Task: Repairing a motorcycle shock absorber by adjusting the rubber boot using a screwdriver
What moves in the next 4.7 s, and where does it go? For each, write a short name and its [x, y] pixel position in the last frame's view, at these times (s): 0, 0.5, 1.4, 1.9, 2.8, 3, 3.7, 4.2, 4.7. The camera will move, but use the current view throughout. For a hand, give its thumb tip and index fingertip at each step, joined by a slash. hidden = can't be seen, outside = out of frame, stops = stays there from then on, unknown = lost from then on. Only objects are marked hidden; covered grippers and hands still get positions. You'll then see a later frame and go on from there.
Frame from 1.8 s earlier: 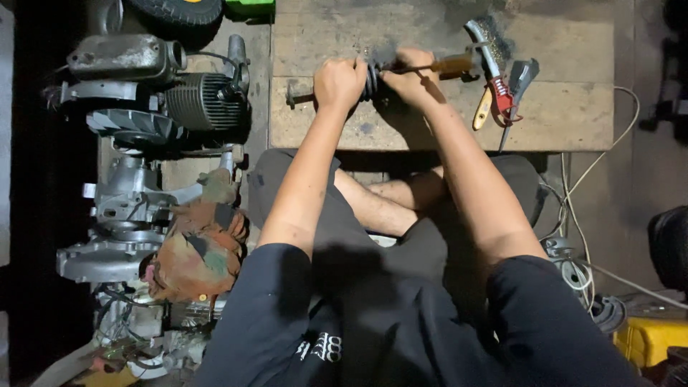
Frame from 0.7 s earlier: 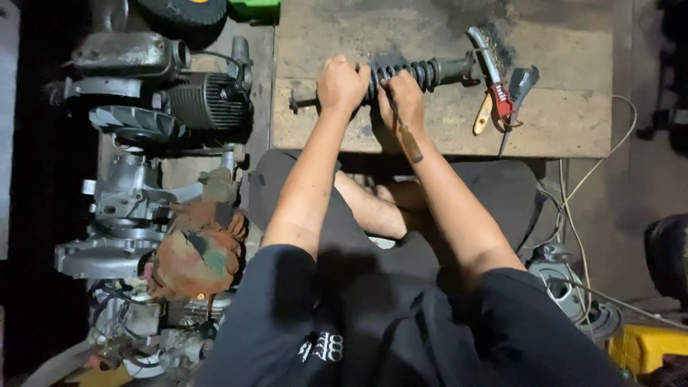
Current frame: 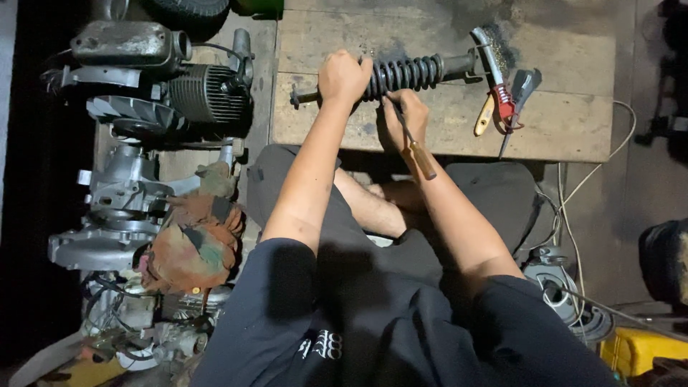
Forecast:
amber-handled screwdriver: [410, 137] [407, 136] [403, 135] [391, 139] [397, 135] stops
left hand: [365, 57]/[348, 66] [364, 60]/[354, 79] stops

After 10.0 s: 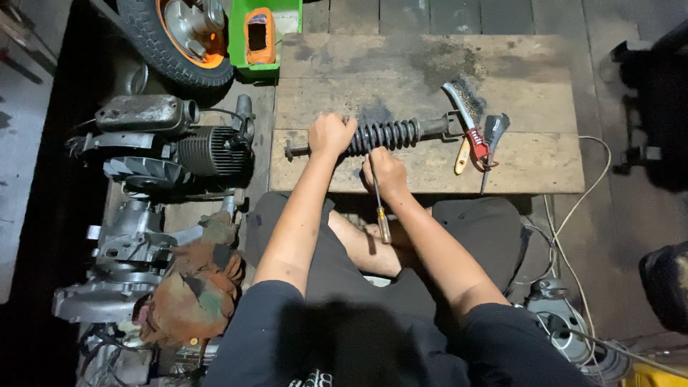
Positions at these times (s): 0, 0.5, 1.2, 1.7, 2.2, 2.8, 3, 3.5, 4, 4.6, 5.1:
coil-spring shock absorber: [372, 138] [371, 137] [371, 137] [370, 136] [371, 137] [371, 140] [372, 140] [373, 140] [372, 139] [373, 127] [373, 120]
amber-handled screwdriver: [377, 195] [379, 195] [377, 195] [379, 193] [378, 187] [396, 130] [405, 114] [394, 82] [431, 107] [421, 116] [395, 167]
left hand: [352, 122]/[344, 129] [355, 123]/[344, 130] [354, 122]/[345, 130] [351, 118]/[347, 129] [351, 118]/[348, 129] [354, 120]/[346, 131] [355, 122]/[345, 133] [357, 121]/[348, 126] [355, 112]/[346, 128] [356, 88]/[345, 103] [358, 89]/[355, 117]
right hand: [367, 156]/[374, 163] [367, 156]/[374, 163] [367, 156]/[374, 163] [360, 155]/[367, 155] [363, 157]/[371, 158] [363, 122]/[371, 129] [383, 103]/[383, 102] [417, 81]/[430, 87] [460, 67]/[462, 62] [409, 134]/[430, 105] [399, 188]/[398, 162]

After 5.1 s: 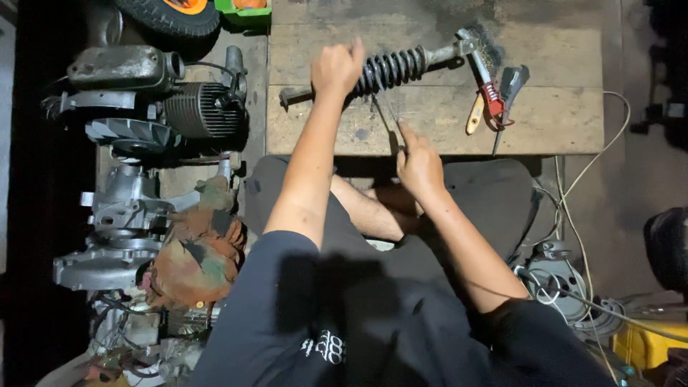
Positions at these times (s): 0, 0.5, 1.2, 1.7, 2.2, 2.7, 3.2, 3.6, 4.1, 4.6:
coil-spring shock absorber: [375, 74] [378, 77] [377, 80] [381, 87] [384, 99] [383, 104] [383, 99] [384, 89] [386, 97] [386, 100]
left hand: [359, 38]/[356, 71] [363, 53]/[352, 80] [362, 55]/[354, 80] [362, 71]/[353, 77] [377, 117]/[359, 77] [370, 128]/[358, 91] [369, 122]/[358, 86] [377, 109]/[359, 78] [375, 121]/[360, 91] [372, 124]/[359, 93]
right hand: [403, 150]/[402, 121] [400, 154]/[392, 115] [405, 154]/[392, 115] [403, 147]/[392, 113] [408, 159]/[395, 124] [406, 156]/[395, 136] [404, 158]/[395, 132] [407, 149]/[395, 114] [406, 149]/[396, 134] [408, 155]/[398, 139]

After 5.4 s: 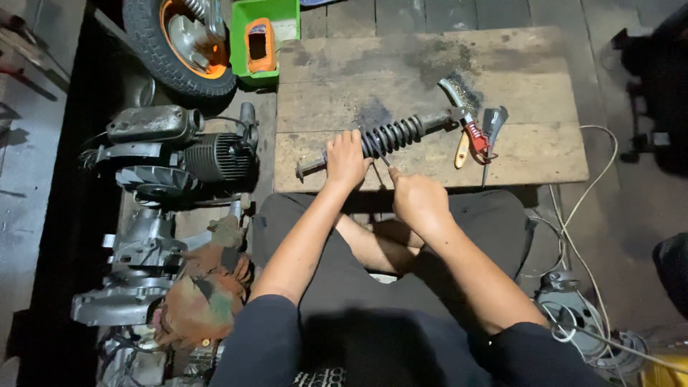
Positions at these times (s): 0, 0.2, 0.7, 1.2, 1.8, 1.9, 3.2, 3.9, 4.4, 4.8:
amber-handled screwdriver: [391, 170] [391, 170] [405, 179] [390, 183] [384, 177] [385, 178] [387, 180] [385, 178] [385, 183] [386, 184]
left hand: [368, 163]/[356, 141] [368, 163]/[357, 140] [366, 162]/[352, 133] [365, 159]/[353, 130] [363, 157]/[354, 133] [364, 157]/[354, 133] [365, 157]/[355, 129] [363, 157]/[353, 131] [364, 154]/[353, 130] [366, 154]/[353, 125]
right hand: [402, 195]/[391, 173] [402, 198]/[392, 174] [412, 200]/[408, 183] [392, 195]/[388, 180] [388, 190]/[383, 175] [388, 189]/[384, 175] [388, 188]/[383, 173] [391, 193]/[387, 179] stops

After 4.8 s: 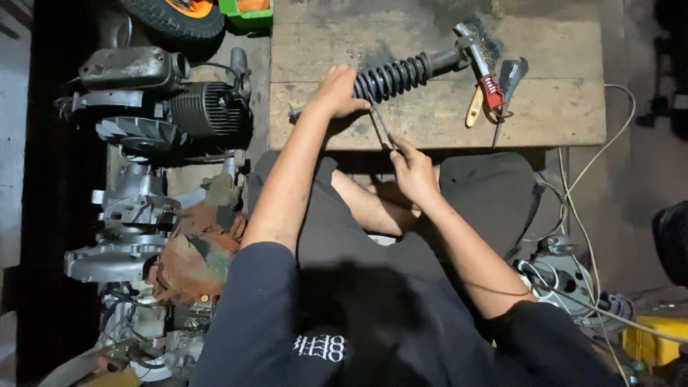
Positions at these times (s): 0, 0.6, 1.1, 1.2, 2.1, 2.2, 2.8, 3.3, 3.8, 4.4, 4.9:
amber-handled screwdriver: [390, 140] [386, 140] [387, 129] [387, 125] [391, 137] [395, 125] [396, 127] [396, 127] [439, 102] [418, 88] [418, 88]
red-handled wire brush: [484, 70] [484, 70] [484, 70] [484, 70] [484, 70] [484, 70] [484, 70] [484, 70] [484, 70] [490, 66] [464, 56]
left hand: [369, 106]/[355, 73] [365, 94]/[357, 64] [365, 95]/[354, 67] [366, 96]/[354, 65] [365, 94]/[355, 63] [365, 94]/[352, 63] [364, 95]/[352, 68] [366, 95]/[351, 64] [366, 92]/[356, 63] [374, 91]/[348, 53] [372, 95]/[348, 58]
right hand: [394, 153]/[391, 135] [392, 154]/[389, 144] [395, 147]/[390, 132] [392, 138]/[388, 125] [399, 151]/[397, 137] [403, 141]/[397, 122] [404, 144]/[398, 127] [405, 146]/[400, 127] [436, 108]/[453, 83] [494, 78]/[507, 78] [472, 77]/[480, 67]

